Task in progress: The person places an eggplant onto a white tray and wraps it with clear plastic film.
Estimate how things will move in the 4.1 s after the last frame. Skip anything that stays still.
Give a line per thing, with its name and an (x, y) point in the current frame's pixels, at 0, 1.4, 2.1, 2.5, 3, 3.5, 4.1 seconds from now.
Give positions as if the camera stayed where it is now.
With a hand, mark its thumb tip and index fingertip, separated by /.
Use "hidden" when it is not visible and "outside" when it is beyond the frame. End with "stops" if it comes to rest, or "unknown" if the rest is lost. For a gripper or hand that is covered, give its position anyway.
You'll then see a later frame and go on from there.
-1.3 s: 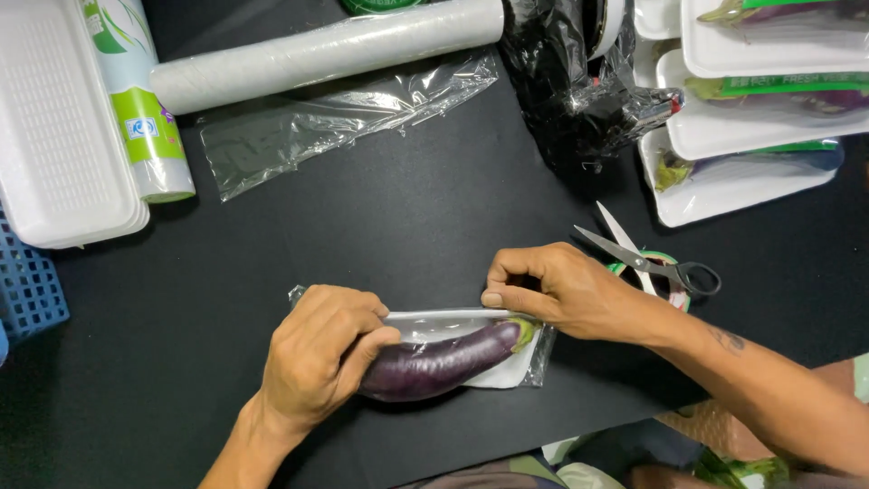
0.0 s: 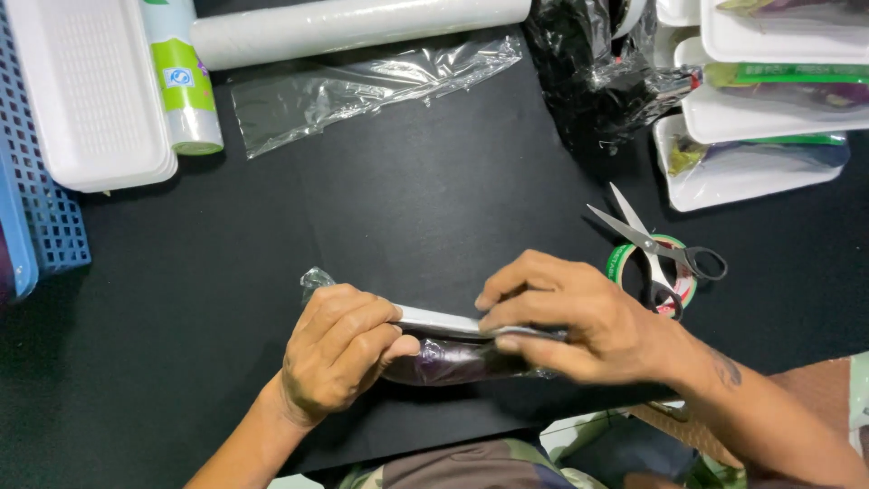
white tray with eggplant in clear film: (445, 349) (426, 349) (439, 315) stops
left hand: (414, 345)/(392, 336) (418, 349)/(393, 335) (405, 249)/(384, 270) (407, 253)/(386, 271) (399, 239)/(385, 261) (448, 283)/(425, 270) (442, 263)/(432, 276)
right hand: (502, 342)/(482, 328) (436, 327)/(456, 336) (440, 261)/(450, 270) (432, 260)/(453, 267) (431, 255)/(452, 263) (438, 247)/(456, 256) (440, 251)/(449, 252)

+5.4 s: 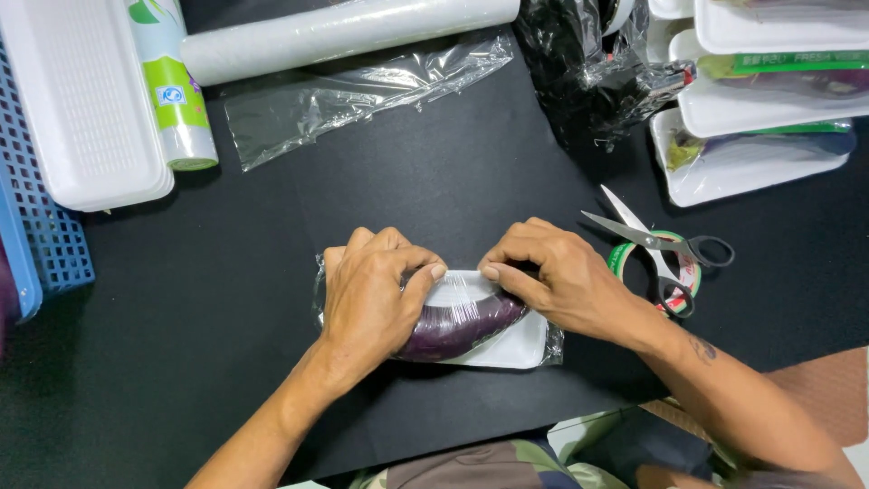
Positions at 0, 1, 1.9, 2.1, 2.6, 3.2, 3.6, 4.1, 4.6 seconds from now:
left hand: (436, 274)/(441, 275) (388, 290)/(382, 293) (385, 274)/(376, 285) (384, 268)/(375, 282) (386, 264)/(374, 280) (367, 263)/(366, 272) (372, 289)/(374, 285) (351, 310)/(343, 305) (332, 285)/(336, 295)
right hand: (486, 271)/(483, 276) (475, 267)/(487, 276) (396, 288)/(426, 290) (396, 268)/(421, 280) (403, 268)/(414, 267) (405, 279)/(426, 287) stops

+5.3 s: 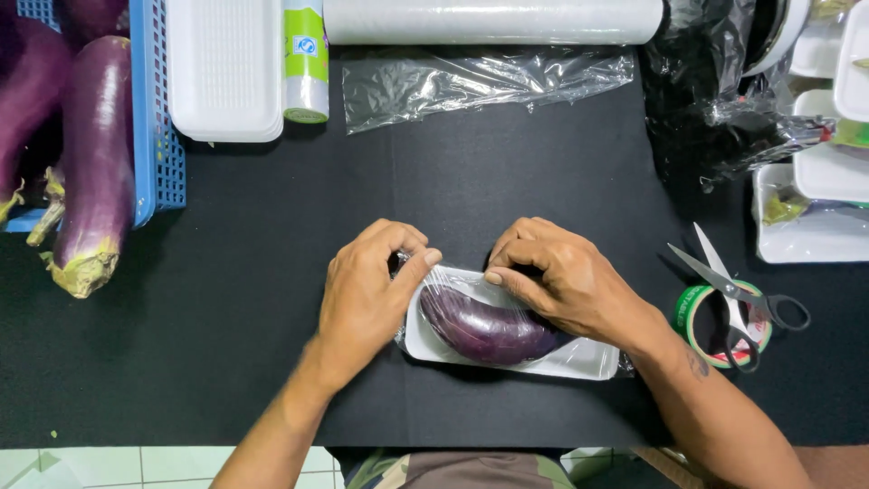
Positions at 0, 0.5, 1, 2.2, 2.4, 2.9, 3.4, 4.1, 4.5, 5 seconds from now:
white tray with eggplant in clear film: (509, 323) (503, 327) (503, 325) (504, 329) (503, 331) (505, 333) (507, 340) stops
left hand: (438, 250)/(427, 261) (432, 254)/(427, 268) (425, 253)/(424, 269) (407, 258)/(399, 268) (407, 251)/(406, 234) (467, 379)/(458, 279) (476, 388)/(457, 286) (470, 372)/(455, 301) (476, 374)/(457, 301) (450, 377)/(459, 301)
right hand: (488, 270)/(503, 285) (450, 264)/(466, 271) (453, 269)/(469, 274) (451, 267)/(461, 274) (452, 265)/(462, 273) (453, 268)/(465, 274) (455, 289)/(476, 285) (497, 302)/(506, 308) (504, 293)/(513, 302) (498, 286)/(520, 301)

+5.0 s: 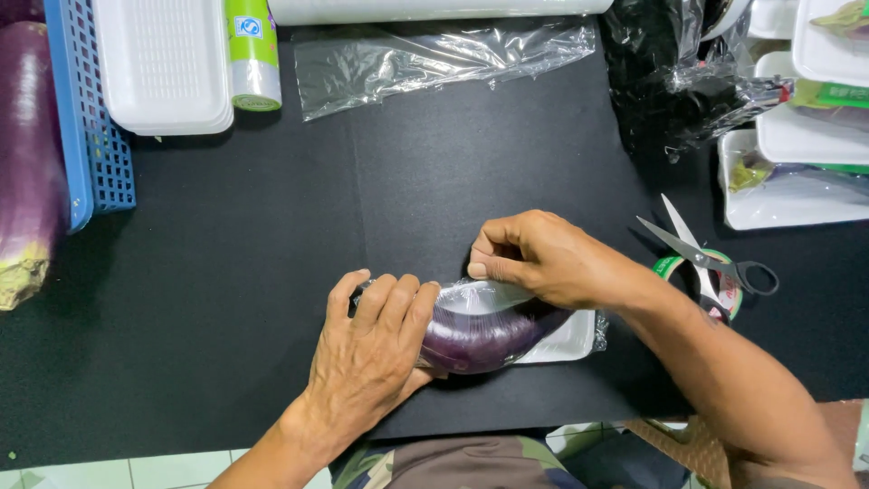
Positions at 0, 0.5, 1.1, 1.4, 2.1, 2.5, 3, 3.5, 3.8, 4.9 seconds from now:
white tray with eggplant in clear film: (482, 326) (488, 336) (490, 333) (488, 332) (487, 336) (493, 344) (496, 344) (501, 348) (502, 349) (500, 337)
small piece of clear tape: hidden hidden hidden hidden (709, 169) (496, 256) (499, 250) (514, 291) hidden hidden
left hand: (428, 363)/(430, 285) (445, 348)/(455, 292) (432, 358)/(455, 294) (438, 353)/(454, 292) (426, 324)/(458, 293) (431, 311)/(468, 300) (422, 310)/(488, 305) (426, 322)/(486, 322) (437, 324)/(486, 325) (427, 312)/(484, 293)
right hand: (469, 267)/(492, 281) (476, 291)/(491, 287) (753, 69)/(753, 103) (833, 30)/(796, 51) (716, 185)/(718, 209) (497, 314)/(511, 280) (498, 297)/(510, 276) (522, 296)/(540, 307) (511, 322)/(530, 324) (556, 298)/(531, 310)

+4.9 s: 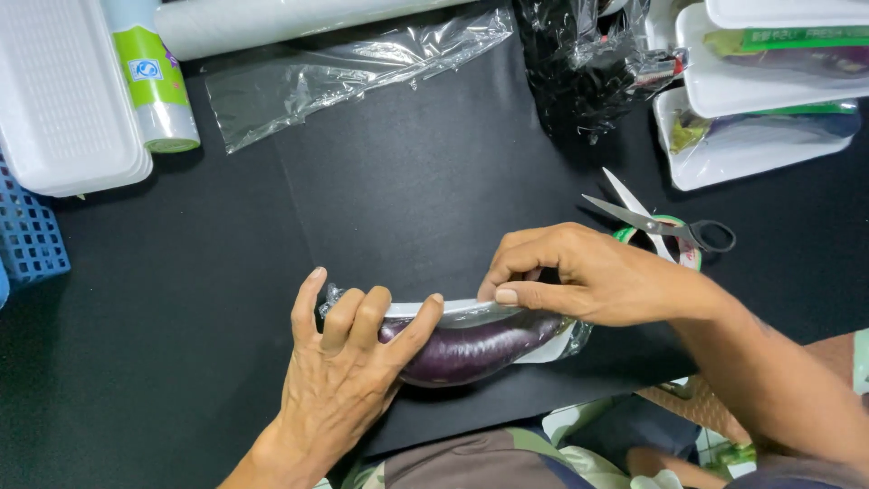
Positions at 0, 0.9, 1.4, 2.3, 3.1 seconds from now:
white tray with eggplant in clear film: (452, 342) (461, 324) (457, 325) (458, 327) (460, 342)
left hand: (382, 326)/(432, 299) (484, 369)/(449, 274) (452, 290)/(464, 279) (465, 285)/(461, 286) (494, 382)/(462, 296)
right hand: (496, 296)/(479, 310) (515, 272)/(515, 283) (512, 267)/(510, 276) (510, 278)/(491, 283) (522, 281)/(533, 293)

